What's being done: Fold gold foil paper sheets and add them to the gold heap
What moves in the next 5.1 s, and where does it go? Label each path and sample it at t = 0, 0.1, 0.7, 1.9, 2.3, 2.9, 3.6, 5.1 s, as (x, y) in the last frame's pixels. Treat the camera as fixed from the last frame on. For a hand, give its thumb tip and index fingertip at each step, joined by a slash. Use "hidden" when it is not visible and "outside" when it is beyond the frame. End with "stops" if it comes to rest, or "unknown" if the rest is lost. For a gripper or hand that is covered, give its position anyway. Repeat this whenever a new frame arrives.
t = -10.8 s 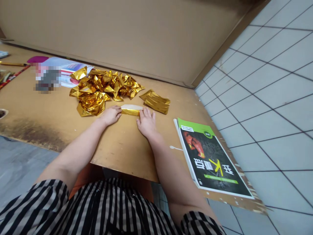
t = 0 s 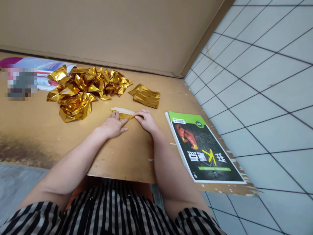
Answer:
left hand: (127, 128)/(127, 118) (127, 129)/(127, 118) (127, 129)/(128, 116) (128, 129)/(126, 120) (127, 129)/(127, 119) (122, 118)/(122, 112) (117, 117)/(119, 118) (131, 127)/(131, 118)
right hand: (134, 116)/(131, 117) (133, 115)/(131, 116) (131, 114)/(129, 112) (126, 119)/(125, 118) (130, 119)/(128, 114) (130, 117)/(128, 117) (130, 117)/(129, 117) (133, 116)/(131, 112)

